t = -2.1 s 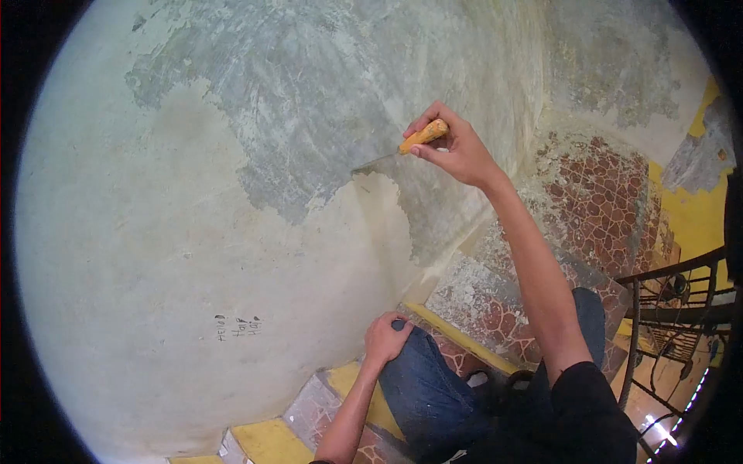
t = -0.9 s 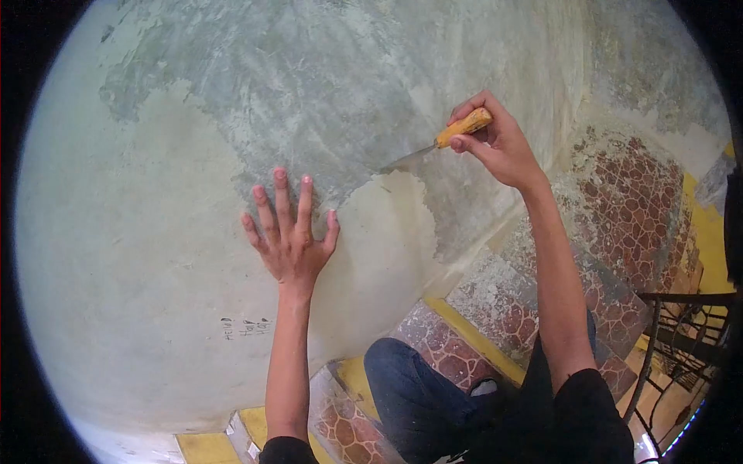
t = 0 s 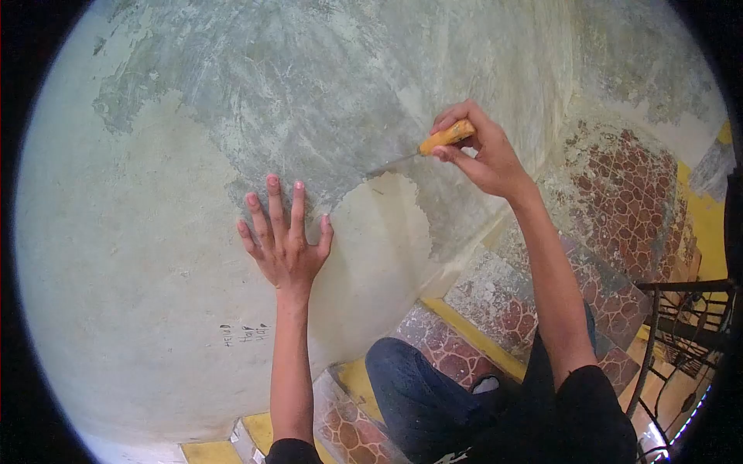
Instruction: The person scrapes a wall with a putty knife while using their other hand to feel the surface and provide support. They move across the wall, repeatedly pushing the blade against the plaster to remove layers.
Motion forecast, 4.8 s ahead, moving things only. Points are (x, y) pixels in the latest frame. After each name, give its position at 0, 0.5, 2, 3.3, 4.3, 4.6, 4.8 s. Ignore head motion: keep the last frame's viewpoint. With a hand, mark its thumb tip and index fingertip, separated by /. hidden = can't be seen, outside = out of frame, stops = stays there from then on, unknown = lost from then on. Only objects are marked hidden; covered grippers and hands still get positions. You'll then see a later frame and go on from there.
putty knife with yellow-orange handle: (421, 151) (422, 143) (455, 154) (438, 160) (445, 149) (447, 137) (435, 152)
right hand: (434, 151)/(442, 132) (430, 149)/(438, 128) (468, 149)/(479, 135) (452, 156)/(463, 136) (458, 147)/(468, 129) (453, 143)/(462, 123) (448, 148)/(458, 128)

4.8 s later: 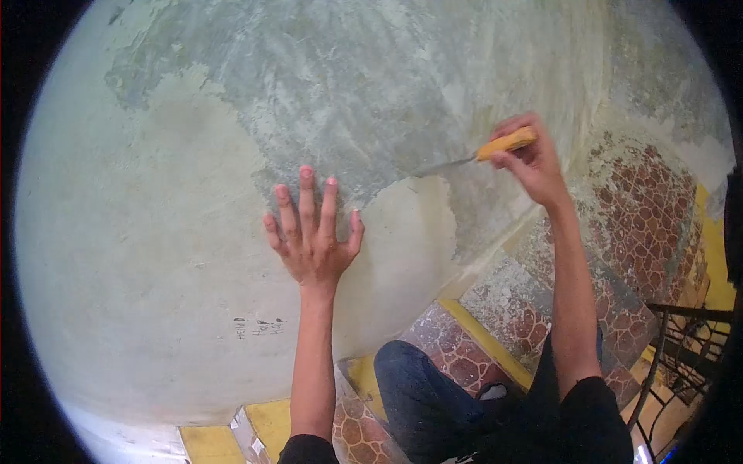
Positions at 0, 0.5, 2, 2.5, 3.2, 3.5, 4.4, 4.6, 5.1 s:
putty knife with yellow-orange handle: (478, 155) (486, 148) (472, 152) (460, 168) (456, 168) (451, 172) (451, 172) (453, 170) (474, 184)
left hand: (349, 210)/(330, 176) (349, 210)/(331, 178) (348, 211)/(328, 178) (349, 211)/(328, 179) (348, 211)/(327, 179) (349, 212)/(328, 179) (374, 215)/(356, 188) (374, 215)/(357, 189) (377, 222)/(361, 197)
right hand: (492, 153)/(504, 133) (498, 154)/(511, 133) (480, 160)/(490, 138) (481, 161)/(495, 140) (471, 168)/(482, 142) (465, 177)/(477, 150) (464, 174)/(478, 148) (467, 172)/(484, 146) (493, 181)/(510, 167)

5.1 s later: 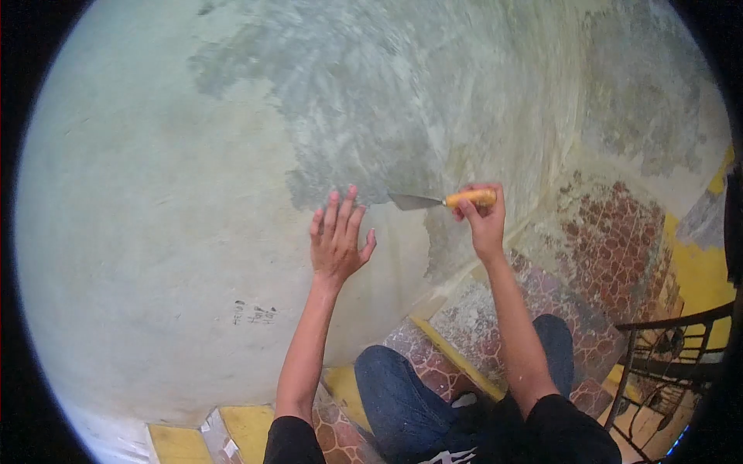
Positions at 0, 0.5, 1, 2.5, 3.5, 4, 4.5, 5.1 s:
putty knife with yellow-orange handle: (446, 202) (432, 265) (424, 229) (412, 113) (365, 66) (368, 74) stops
left hand: (368, 228)/(358, 206) outside (249, 141)/(219, 90) (188, 124)/(155, 88) (197, 124)/(166, 86) (192, 125)/(165, 89) (186, 125)/(162, 93) (186, 126)/(160, 95)
right hand: (461, 199)/(474, 190) (454, 263)/(459, 257) (445, 243)/(449, 236) (461, 102)/(462, 97) (401, 48)/(410, 39) (404, 57)/(422, 50) (397, 62)/(414, 57) (406, 54)/(421, 49)

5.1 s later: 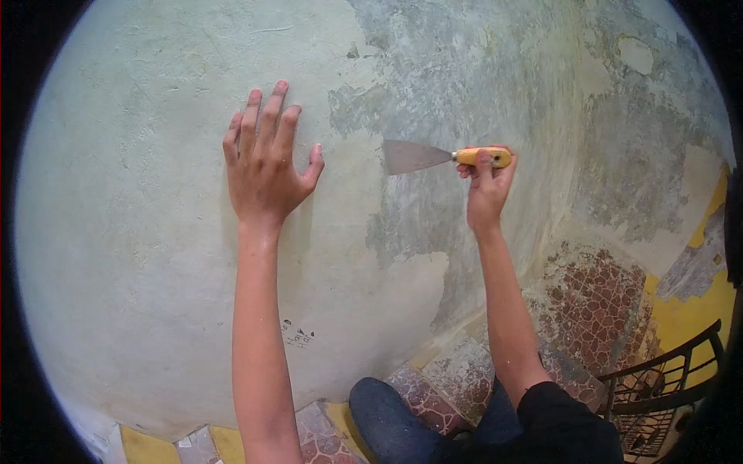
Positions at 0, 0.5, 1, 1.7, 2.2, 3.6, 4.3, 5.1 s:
putty knife with yellow-orange handle: (453, 157) (457, 147) (458, 151) (451, 171) (476, 199) (462, 156) (433, 165) (450, 151)
right hand: (488, 149)/(492, 145) (493, 139)/(499, 134) (492, 142)/(498, 138) (488, 163)/(494, 158) (509, 197)/(510, 192) (499, 152)/(503, 148) (475, 155)/(478, 149) (487, 142)/(496, 138)

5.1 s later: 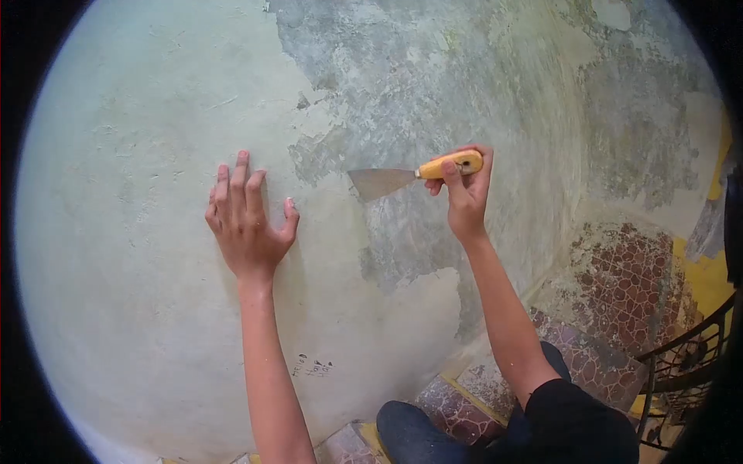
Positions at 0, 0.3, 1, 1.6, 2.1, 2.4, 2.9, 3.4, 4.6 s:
putty knife with yellow-orange handle: (417, 174) (419, 156) (414, 162) (410, 168) (434, 140) (418, 166) (378, 180) (380, 159) (366, 155)
right hand: (452, 156)/(463, 148) (450, 142)/(457, 134) (443, 142)/(452, 134) (450, 146)/(456, 138) (464, 129)/(471, 128) (452, 165)/(466, 169) (390, 208)/(390, 183) (403, 186)/(393, 163) (388, 185)/(378, 164)

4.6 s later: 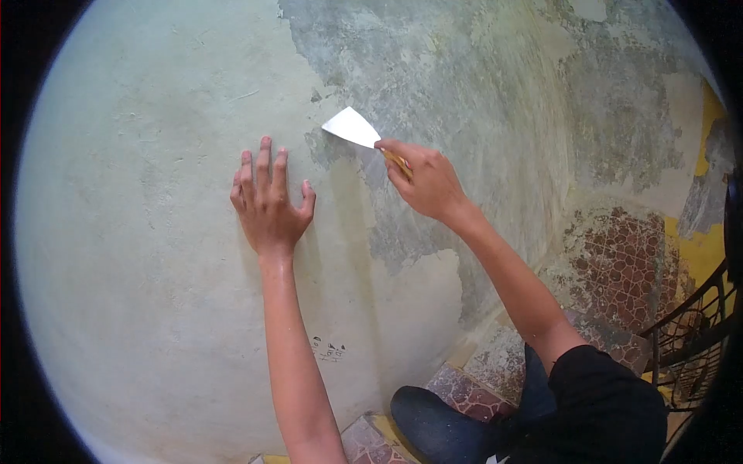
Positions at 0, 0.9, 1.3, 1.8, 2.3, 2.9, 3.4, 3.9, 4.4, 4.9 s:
putty knife with yellow-orange handle: (374, 140) (375, 141) (370, 150) (370, 153) (369, 142) (361, 163) (361, 163) (362, 155) stops
right hand: (393, 166)/(384, 148) (391, 163)/(383, 146) (385, 170)/(377, 154) (381, 174)/(377, 158) (378, 170)/(375, 153) (374, 187)/(372, 168) (373, 184)/(372, 166) (372, 175)/(370, 158) stops

